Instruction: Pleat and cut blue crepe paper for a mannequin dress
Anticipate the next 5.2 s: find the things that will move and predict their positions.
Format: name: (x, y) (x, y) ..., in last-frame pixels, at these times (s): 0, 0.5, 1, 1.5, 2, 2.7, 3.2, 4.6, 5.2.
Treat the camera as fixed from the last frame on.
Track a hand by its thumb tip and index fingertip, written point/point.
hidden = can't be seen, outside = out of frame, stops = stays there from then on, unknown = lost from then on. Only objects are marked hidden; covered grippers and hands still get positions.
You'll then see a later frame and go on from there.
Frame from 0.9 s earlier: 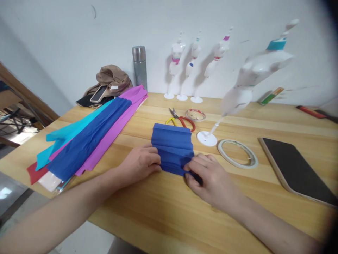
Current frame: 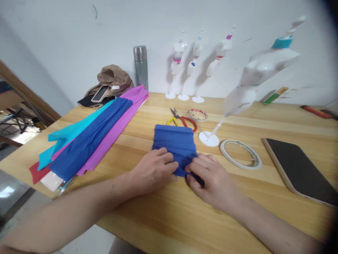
small pleated blue crepe paper: (175, 147) (173, 147) (173, 148) (160, 141) (161, 131) (145, 118) (150, 103) (132, 107) (135, 129)
scissors with red and yellow handles: (180, 119) (180, 119) (180, 119) (180, 119) (180, 119) (180, 119) (180, 119) (180, 119) (169, 119)
left hand: (177, 175)/(174, 169) (172, 171)/(170, 173) (169, 172)/(166, 175) (152, 152)/(151, 155) (147, 136)/(145, 139) (130, 112)/(134, 115) (150, 100)/(149, 102) (121, 101)/(122, 106) (134, 116)/(134, 121)
right hand: (191, 171)/(188, 177) (184, 175)/(183, 176) (187, 176)/(186, 179) (189, 173)/(192, 182) (185, 172)/(189, 180) (183, 173)/(186, 181) (199, 164)/(198, 173) (201, 144)/(196, 139) (170, 127)/(171, 130)

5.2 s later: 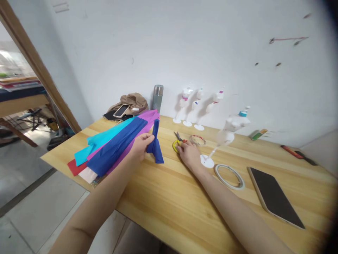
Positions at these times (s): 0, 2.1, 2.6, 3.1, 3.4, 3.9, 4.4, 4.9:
small pleated blue crepe paper: (155, 145) (171, 141) stops
scissors with red and yellow handles: (179, 141) hidden hidden (190, 156) stops
left hand: (156, 135)/(154, 139) (165, 145)/(163, 150) stops

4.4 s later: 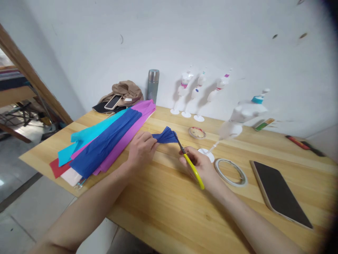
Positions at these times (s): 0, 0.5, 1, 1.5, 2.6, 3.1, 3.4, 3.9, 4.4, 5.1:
small pleated blue crepe paper: (165, 136) (165, 136) (165, 137) (166, 139) (166, 141) (166, 141) (164, 141) (163, 143) (165, 143) (166, 145)
right hand: (178, 160)/(181, 159) (178, 159)/(184, 161) (179, 160)/(182, 160) (179, 160)/(181, 159) (178, 160)/(184, 164) stops

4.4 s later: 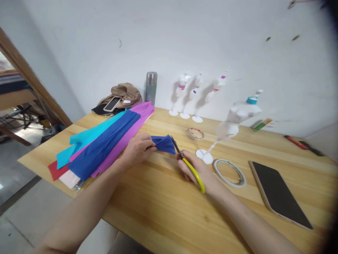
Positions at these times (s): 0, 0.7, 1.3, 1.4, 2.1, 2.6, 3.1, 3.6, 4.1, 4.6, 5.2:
small pleated blue crepe paper: (163, 144) (164, 146) (163, 145) (162, 145) (157, 142) (165, 151) (167, 155) (169, 156) (170, 156) (169, 155) (168, 153)
scissors with red and yellow handles: (185, 160) (184, 161) (184, 161) (185, 161) (184, 177) (185, 182) stops
left hand: (156, 146)/(154, 149) (159, 148)/(156, 151) (157, 147)/(155, 150) (156, 147)/(154, 150) (151, 142)/(150, 144) (161, 156)/(159, 157) (162, 159)/(161, 160) (163, 159)/(161, 159) (163, 161)/(162, 161) (164, 160)/(162, 160) (164, 158)/(161, 157)
right hand: (175, 161)/(181, 165) (174, 162)/(182, 167) (176, 160)/(181, 166) (175, 161)/(183, 167) (192, 188)/(186, 181) (176, 160)/(174, 156) (178, 163)/(178, 160) (179, 161)/(179, 161) (180, 160)/(181, 163) (179, 158)/(180, 160) (189, 149)/(181, 154)

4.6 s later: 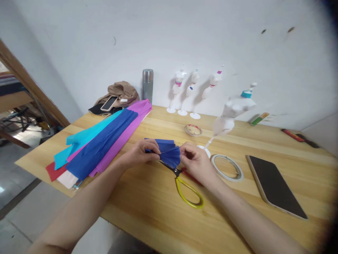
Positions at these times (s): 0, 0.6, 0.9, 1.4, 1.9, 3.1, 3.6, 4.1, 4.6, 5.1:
small pleated blue crepe paper: (166, 152) (165, 150) (167, 153) (164, 151) (164, 152) (166, 149) (167, 144) (165, 146) (164, 146) (158, 148)
left hand: (161, 157)/(160, 158) (161, 155)/(159, 155) (161, 156)/(160, 157) (159, 152)/(158, 153) (158, 153)/(157, 155) (167, 164)/(160, 164) (165, 153)/(164, 161) (172, 155)/(164, 159) (170, 154)/(160, 158) (154, 151)/(147, 148)
right hand: (176, 155)/(177, 157) (186, 146)/(178, 151) (180, 152)/(180, 157) (188, 151)/(190, 155) unknown

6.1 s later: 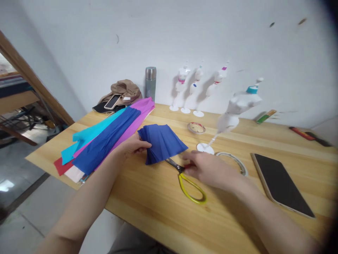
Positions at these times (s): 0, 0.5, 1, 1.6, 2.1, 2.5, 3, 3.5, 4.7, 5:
small pleated blue crepe paper: (162, 143) (156, 137) (149, 132) (149, 131) (153, 134) (157, 138) (156, 137) (152, 133) (159, 139) (160, 142)
scissors with red and yellow handles: (185, 175) (182, 175) (178, 169) (191, 162) (190, 161) (188, 161) (187, 161) (193, 146) (187, 149) (188, 148)
left hand: (153, 146)/(147, 144) (153, 140)/(144, 140) (152, 133)/(145, 136) (152, 134)/(143, 138) (156, 137)/(148, 138) (157, 140)/(151, 141) (156, 137)/(150, 140) (155, 133)/(148, 137) (164, 142)/(155, 146) (163, 142)/(155, 145)
right hand: (188, 166)/(184, 163) (192, 177)/(178, 169) (186, 174)/(175, 167) (194, 166)/(184, 167) (191, 167)/(180, 163) (189, 168)/(182, 166) (188, 168)/(181, 165) (182, 150)/(185, 143) (174, 151)/(181, 144) (175, 149)/(181, 143)

